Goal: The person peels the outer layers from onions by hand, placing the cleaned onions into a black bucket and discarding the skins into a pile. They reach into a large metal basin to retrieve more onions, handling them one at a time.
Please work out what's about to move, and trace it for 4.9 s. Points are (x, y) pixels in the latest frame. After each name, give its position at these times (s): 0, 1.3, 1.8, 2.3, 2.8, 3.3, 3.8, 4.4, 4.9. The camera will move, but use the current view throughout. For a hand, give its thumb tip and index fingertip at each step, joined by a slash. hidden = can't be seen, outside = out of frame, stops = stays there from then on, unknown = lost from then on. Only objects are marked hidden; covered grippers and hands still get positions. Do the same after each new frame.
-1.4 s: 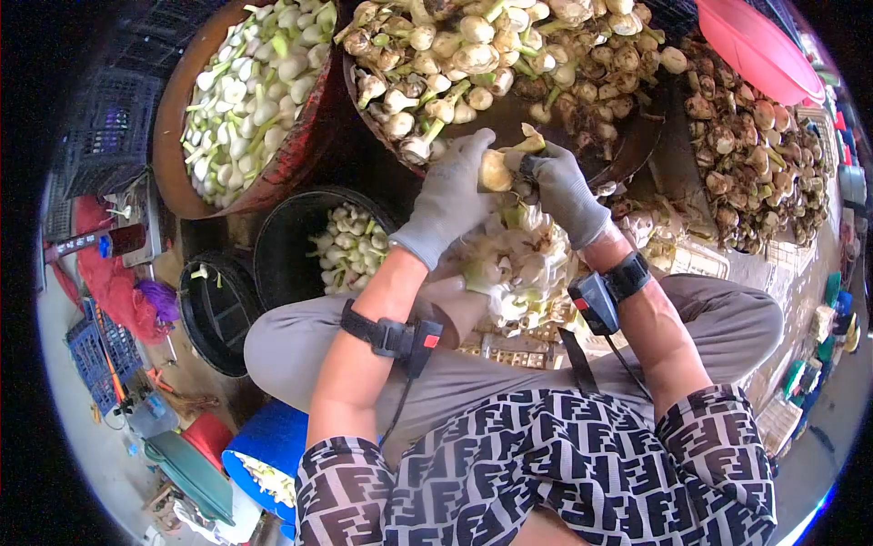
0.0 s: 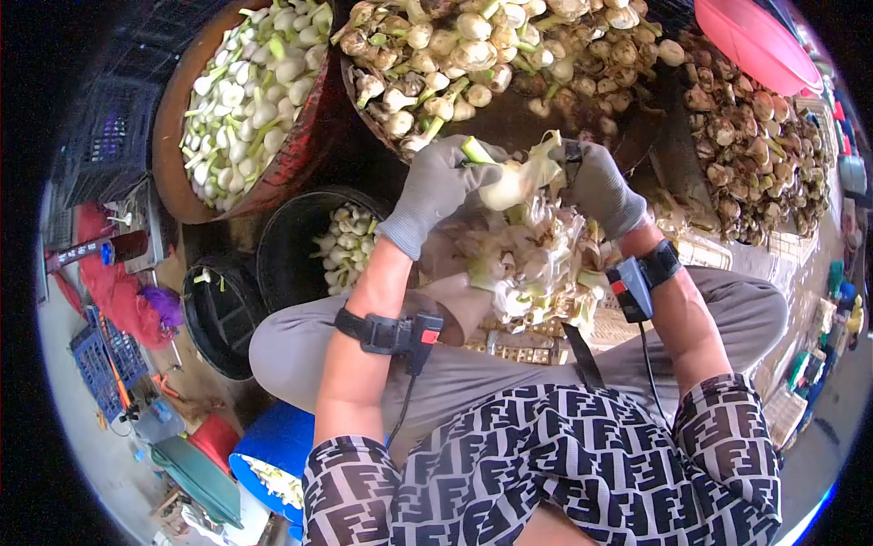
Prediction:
onion with bright green stem: hidden (531, 118) (484, 154) (468, 144) (473, 149) (453, 162) (435, 153) (429, 119) hidden
large onion with pale green stem: hidden hidden hidden hidden (558, 103) (558, 103) (558, 103) (558, 103) (542, 116)
left hand: (499, 173)/(494, 161) (387, 85)/(411, 80) (492, 174)/(472, 124) (476, 141)/(483, 147) (456, 128)/(471, 134) (443, 126)/(473, 131) (403, 130)/(439, 127) (390, 96)/(436, 113) (409, 73)/(432, 73)
right hand: (550, 177)/(543, 164) (548, 118)/(545, 113) (501, 140)/(495, 142) (509, 151)/(499, 141) (514, 177)/(506, 155) (522, 179)/(516, 175) (529, 264)/(522, 242) (526, 152)/(516, 141) (542, 120)/(555, 121)

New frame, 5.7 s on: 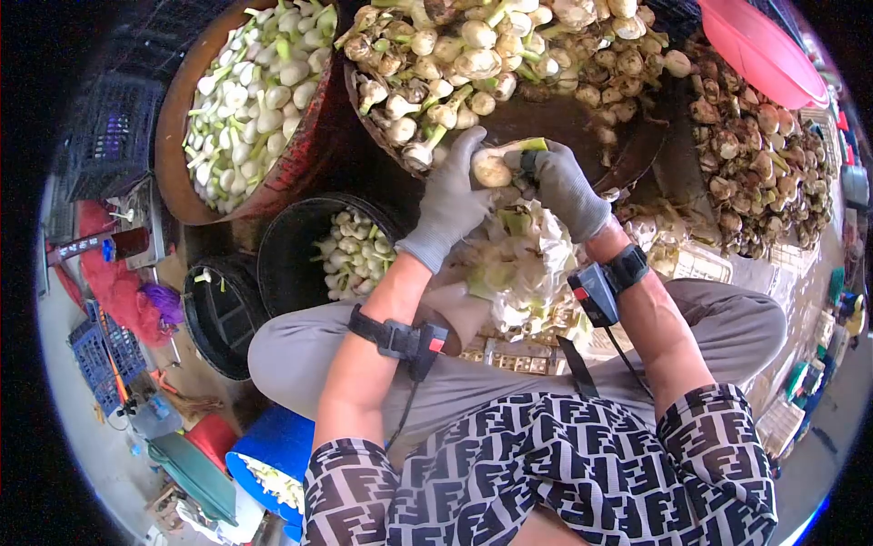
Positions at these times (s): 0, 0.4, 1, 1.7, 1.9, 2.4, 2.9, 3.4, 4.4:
large onion with pale green stem: (491, 168) (465, 169) (465, 172) (464, 156) (428, 126) (492, 165) (336, 71) hidden hidden
left hand: (507, 189)/(479, 132) (447, 135)/(474, 146) (475, 154)/(459, 152) (422, 145)/(433, 126) (391, 134)/(412, 123) (463, 149)/(478, 147) (324, 104)/(355, 92) (387, 95)/(406, 90) (513, 205)/(499, 151)
right hand: (512, 159)/(505, 159) (516, 173)/(505, 157) (510, 192)/(502, 185) (629, 222)/(626, 224) (616, 271)/(618, 258) (539, 183)/(527, 174) (564, 190)/(550, 175) (524, 176)/(520, 174) (520, 169)/(517, 177)

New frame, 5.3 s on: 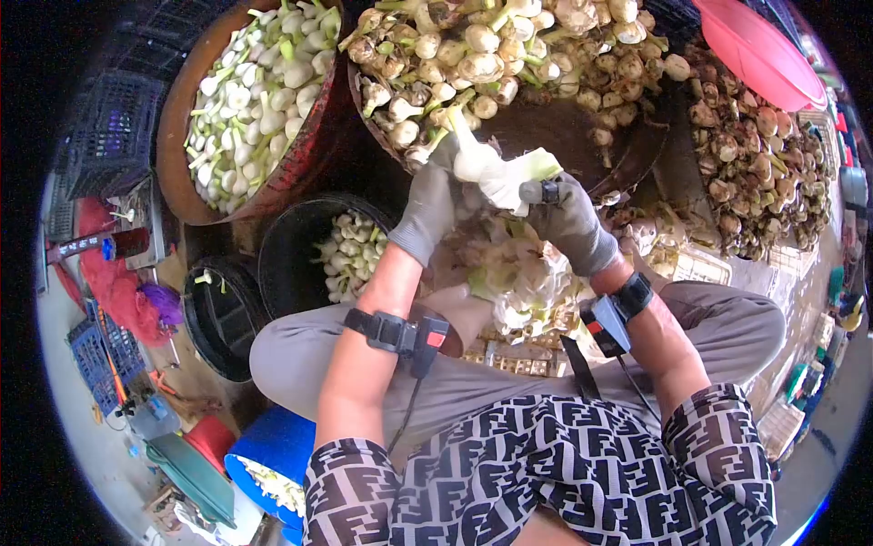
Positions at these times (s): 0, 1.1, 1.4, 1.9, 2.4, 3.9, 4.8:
onion with pale stem: (473, 160) (459, 150) (257, 89) hidden hidden hidden hidden
small onion with slender stem: hidden hidden hidden (475, 176) (480, 163) (465, 172) (456, 173)
left hand: (452, 132)/(475, 145) (411, 129)/(423, 132) (255, 115)/(282, 103) (352, 103)/(372, 101) (478, 188)/(479, 141) (454, 155)/(466, 156) (441, 157)/(443, 142)
right hand: (523, 201)/(513, 188) (573, 241)/(567, 221) (501, 164)/(487, 154) (505, 162)/(498, 162) (520, 145)/(510, 157) (502, 191)/(495, 173) (520, 251)/(521, 226)

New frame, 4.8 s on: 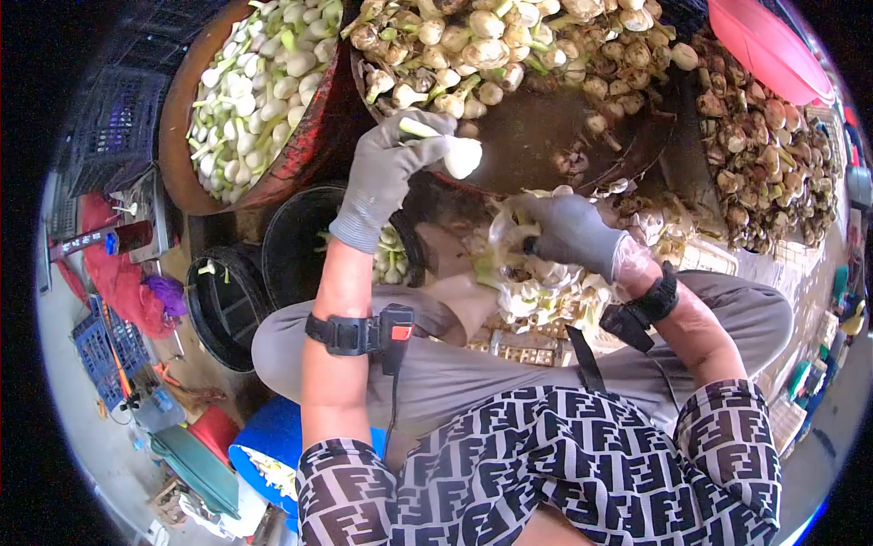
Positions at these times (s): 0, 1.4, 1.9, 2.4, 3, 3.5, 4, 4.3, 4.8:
small round onion: hidden hidden (482, 157) (483, 167) (463, 157) (472, 160) (487, 188) (497, 194) (505, 183)
left hand: (445, 140)/(448, 126) (434, 173)/(421, 149) (486, 168)/(471, 127) (485, 183)/(480, 143) (445, 124)/(474, 144) (453, 137)/(451, 143) (461, 149)/(469, 160) (480, 178)/(487, 168) (496, 194)/(492, 170)
right hand: (527, 238)/(527, 213) (567, 146)/(556, 135) (518, 144)/(507, 131) (495, 146)/(488, 149) (503, 165)/(497, 149) (506, 175)/(495, 157) (509, 182)/(495, 164) (527, 203)/(505, 185) (539, 208)/(531, 176)

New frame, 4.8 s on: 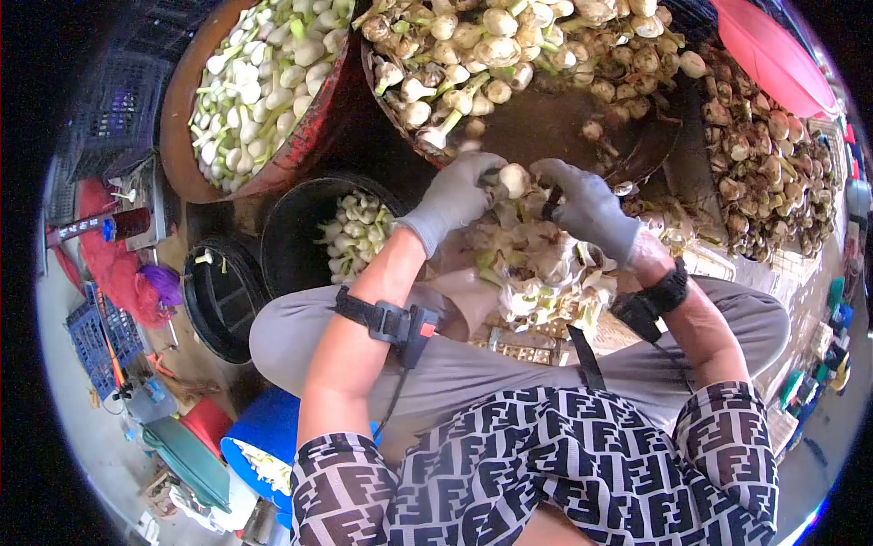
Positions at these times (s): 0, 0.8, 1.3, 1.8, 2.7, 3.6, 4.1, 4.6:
small round onion: (513, 180) (512, 155) (501, 182) (410, 192) hidden hidden hidden hidden
plump onion with thick stem: hidden hidden hidden hidden (496, 151) (491, 161) (484, 160) (476, 151)
left hand: (504, 191)/(501, 167) (493, 140)/(491, 139) (499, 163)/(493, 159) (399, 184)/(405, 175) (500, 176)/(494, 111) (500, 182)/(485, 138) (454, 124)/(492, 141) (443, 126)/(476, 130)
right hand: (547, 207)/(540, 175) (512, 180)/(515, 137) (518, 175)/(525, 162) (572, 143)/(581, 146) (527, 146)/(517, 134) (522, 155)/(513, 158) (516, 166)/(509, 151) (528, 180)/(518, 165)

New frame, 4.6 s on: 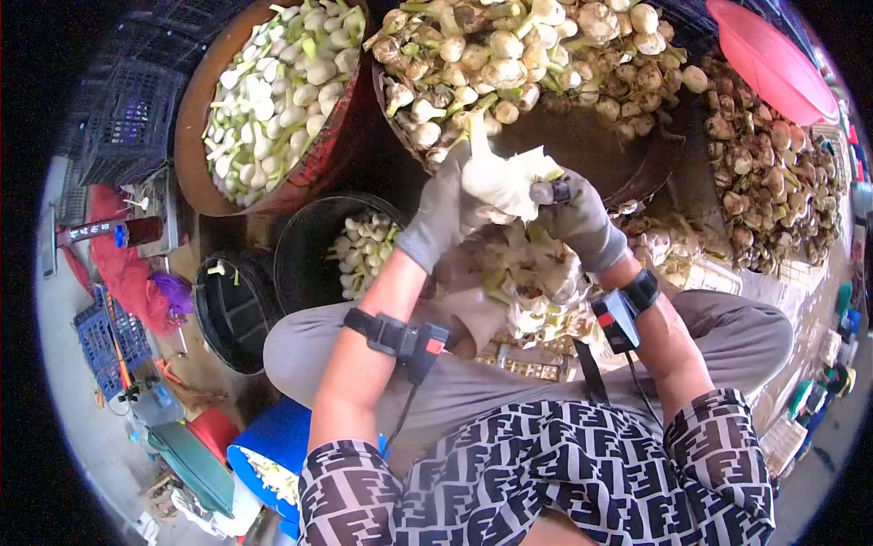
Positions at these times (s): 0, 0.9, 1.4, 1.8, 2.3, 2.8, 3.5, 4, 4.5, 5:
plump onion with thick stem: (484, 175) (465, 145) hidden hidden hidden hidden hidden hidden hidden hidden
onion with long green stem: (442, 157) (442, 157) (442, 157) (500, 175) (509, 165) (506, 174) (496, 167) (510, 181) (516, 173) (524, 166)
left hand: (452, 151)/(484, 153) (426, 134)/(447, 135) (335, 97)/(370, 87) (354, 87)/(385, 80) (519, 195)/(506, 141) (514, 178)/(507, 160) (464, 129)/(456, 147) (493, 178)/(494, 166) (497, 169)/(500, 153) (497, 156)/(502, 139)
right hand: (534, 202)/(524, 188) (621, 228)/(614, 216) (481, 151)/(460, 134) (506, 172)/(508, 166) (544, 145)/(532, 153) (537, 170)/(532, 163) (538, 186)/(526, 176) (602, 170)/(598, 162) (555, 185)/(558, 154) (574, 194)/(574, 162)

